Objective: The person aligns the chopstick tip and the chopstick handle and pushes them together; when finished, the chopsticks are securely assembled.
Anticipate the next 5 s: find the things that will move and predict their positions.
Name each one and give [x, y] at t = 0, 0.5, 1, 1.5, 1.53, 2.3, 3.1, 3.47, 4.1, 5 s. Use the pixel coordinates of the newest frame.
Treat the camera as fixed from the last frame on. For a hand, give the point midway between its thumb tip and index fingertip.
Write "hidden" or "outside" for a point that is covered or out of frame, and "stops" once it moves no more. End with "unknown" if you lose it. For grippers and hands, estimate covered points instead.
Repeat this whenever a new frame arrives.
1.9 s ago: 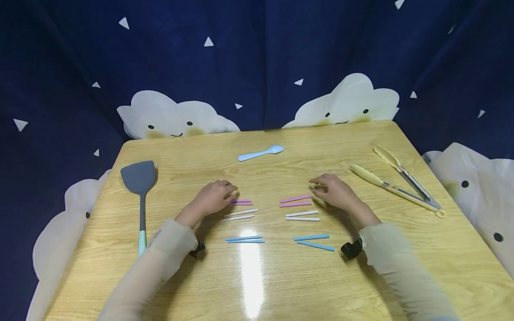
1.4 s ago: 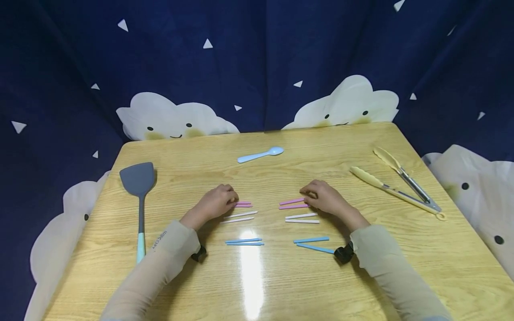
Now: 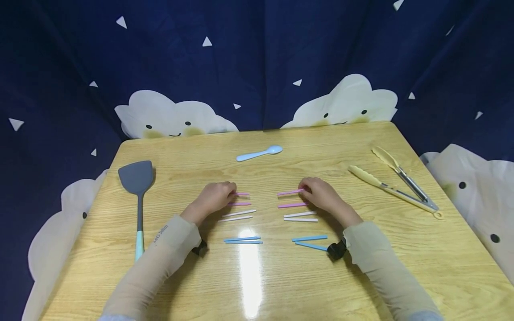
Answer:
pink chopstick tip: [238, 193] [239, 188] [245, 181] [251, 180] [251, 180] [254, 178] stops
pink chopstick handle: [292, 193] [294, 182] [293, 179] [293, 177] [294, 177] [290, 178] [289, 176] stops
left hand: [236, 195] [237, 189] [245, 182] [250, 181] [250, 181] [253, 180] [257, 180] stops
right hand: [301, 191] [303, 182] [304, 179] [306, 177] [306, 177] [303, 178] [295, 177] [291, 178] stops

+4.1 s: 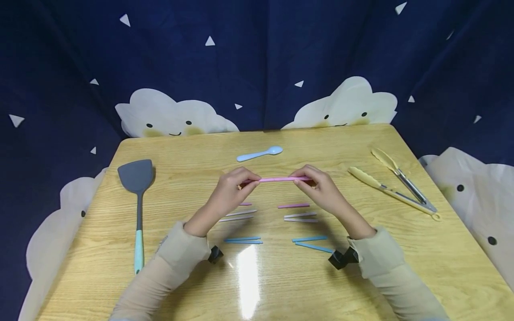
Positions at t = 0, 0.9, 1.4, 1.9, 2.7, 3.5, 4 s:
pink chopstick tip: [261, 180] [259, 179] [257, 184] [216, 194] [173, 220] stops
pink chopstick handle: [289, 179] [288, 177] [287, 180] [239, 175] [178, 197] [176, 193] [175, 198]
left hand: [262, 182] [259, 182] [254, 185] [216, 198] [173, 223] [186, 211] [233, 204]
right hand: [294, 180] [292, 178] [293, 177] [301, 180] [303, 190] [304, 191] [304, 196]

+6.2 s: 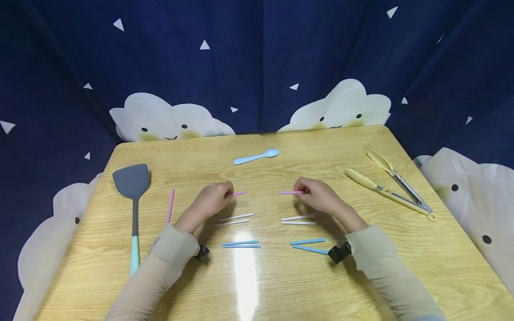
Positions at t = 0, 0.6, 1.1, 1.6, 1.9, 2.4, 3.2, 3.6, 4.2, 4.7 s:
pink chopstick tip: [235, 194] [241, 183] [243, 177] [245, 176] [248, 177] [253, 179] [254, 180] [254, 180] [256, 182] [259, 184]
pink chopstick handle: [295, 193] [295, 182] [298, 179] [297, 176] [295, 176] [291, 177] [289, 177] stops
left hand: [235, 195] [239, 184] [242, 179] [245, 178] [250, 179] [254, 181] [255, 182] [255, 183] [257, 184] [259, 185]
right hand: [297, 194] [300, 183] [302, 180] [300, 176] [297, 176] [293, 177] [291, 179] stops

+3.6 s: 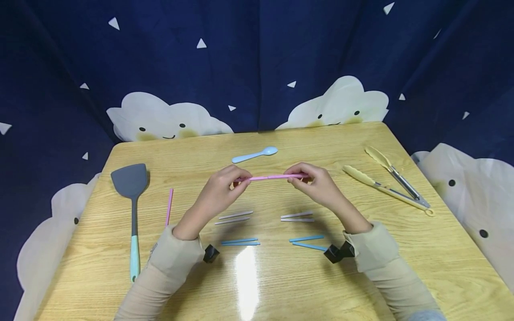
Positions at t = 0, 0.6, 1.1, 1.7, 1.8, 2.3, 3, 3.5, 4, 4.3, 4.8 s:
pink chopstick tip: [252, 178] [254, 180] [257, 182] [256, 181] [256, 181] [255, 179] [256, 181] [259, 181] [252, 188] [232, 189] [191, 204]
pink chopstick handle: [288, 176] [287, 178] [286, 179] [285, 179] [285, 178] [285, 177] [284, 179] [288, 176] [282, 183] [263, 180] [207, 181]
left hand: [253, 181] [255, 182] [257, 183] [257, 182] [257, 182] [257, 181] [257, 182] [260, 182] [252, 188] [231, 191] [191, 206]
right hand: [289, 177] [287, 178] [288, 180] [287, 179] [287, 178] [286, 178] [286, 180] [289, 178] [285, 183] [296, 178] [307, 189]

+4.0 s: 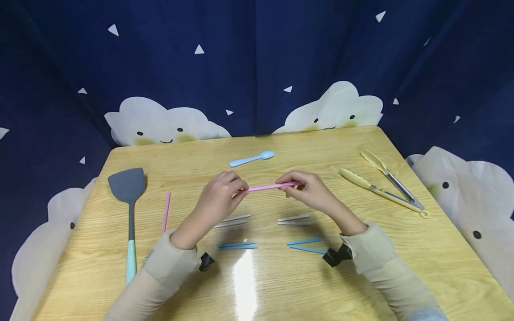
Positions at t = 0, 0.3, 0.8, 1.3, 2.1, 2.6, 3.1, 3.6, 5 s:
pink chopstick tip: [250, 190] [229, 191] [189, 207] [174, 216] [170, 221] [168, 220] [173, 223] stops
pink chopstick handle: [279, 185] [261, 182] [205, 185] [179, 194] [176, 201] stops
left hand: [249, 191] [229, 194] [189, 209] [175, 221] [176, 225] [175, 223] [179, 208] [231, 214] [238, 212]
right hand: [282, 185] [293, 181] [304, 191] [303, 196] [302, 197] [302, 198] [303, 200] [302, 210] [299, 213]

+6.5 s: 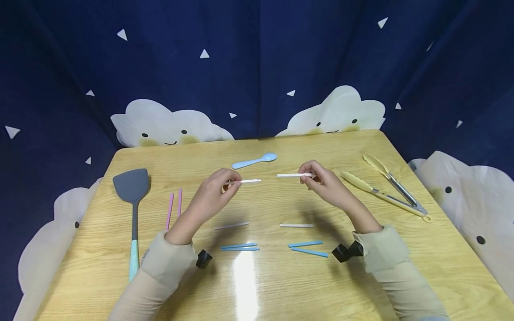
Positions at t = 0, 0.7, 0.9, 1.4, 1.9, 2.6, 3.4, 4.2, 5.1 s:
white chopstick tip: [244, 181] [249, 178] [251, 178] [252, 179] [253, 179] [254, 181] [256, 182] [257, 182] [253, 186]
white chopstick handle: [296, 175] [294, 175] [293, 175] [290, 175] [288, 177] [287, 179] [288, 180] [289, 180] [286, 183]
left hand: [243, 182] [249, 179] [251, 180] [253, 181] [254, 181] [255, 184] [258, 184] [258, 184] [253, 188]
right hand: [303, 175] [297, 176] [296, 177] [294, 177] [291, 178] [290, 181] [292, 183] [293, 183] [287, 185]

